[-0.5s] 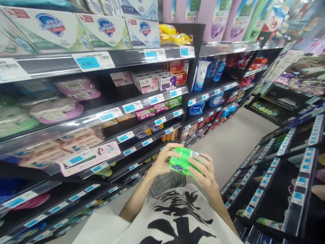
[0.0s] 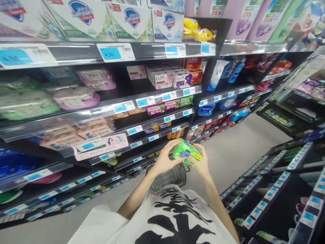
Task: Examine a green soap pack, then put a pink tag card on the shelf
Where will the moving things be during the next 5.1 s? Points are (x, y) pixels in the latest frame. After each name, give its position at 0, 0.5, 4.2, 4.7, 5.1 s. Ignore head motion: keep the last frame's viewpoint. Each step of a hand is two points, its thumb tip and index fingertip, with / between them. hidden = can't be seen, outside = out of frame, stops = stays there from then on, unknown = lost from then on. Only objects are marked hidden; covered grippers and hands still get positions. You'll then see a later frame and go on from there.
green soap pack: (186, 152) (173, 156) (87, 147) hidden hidden
left hand: (184, 161)/(183, 141) (170, 161)/(165, 152) (114, 145)/(113, 141) unknown
right hand: (187, 156)/(193, 146) (175, 154)/(170, 160) (129, 149)/(132, 142) (168, 172)/(167, 170) (179, 175)/(178, 175)

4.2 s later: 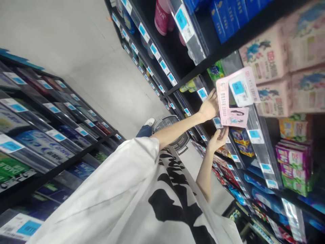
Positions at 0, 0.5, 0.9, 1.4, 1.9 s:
pink tag card: (235, 98) (245, 109) (255, 120) (271, 136) (265, 136)
right hand: (220, 131)/(225, 126) (199, 176)/(196, 168) (194, 183)/(190, 175) (195, 172)/(191, 165) (189, 180)/(186, 174)

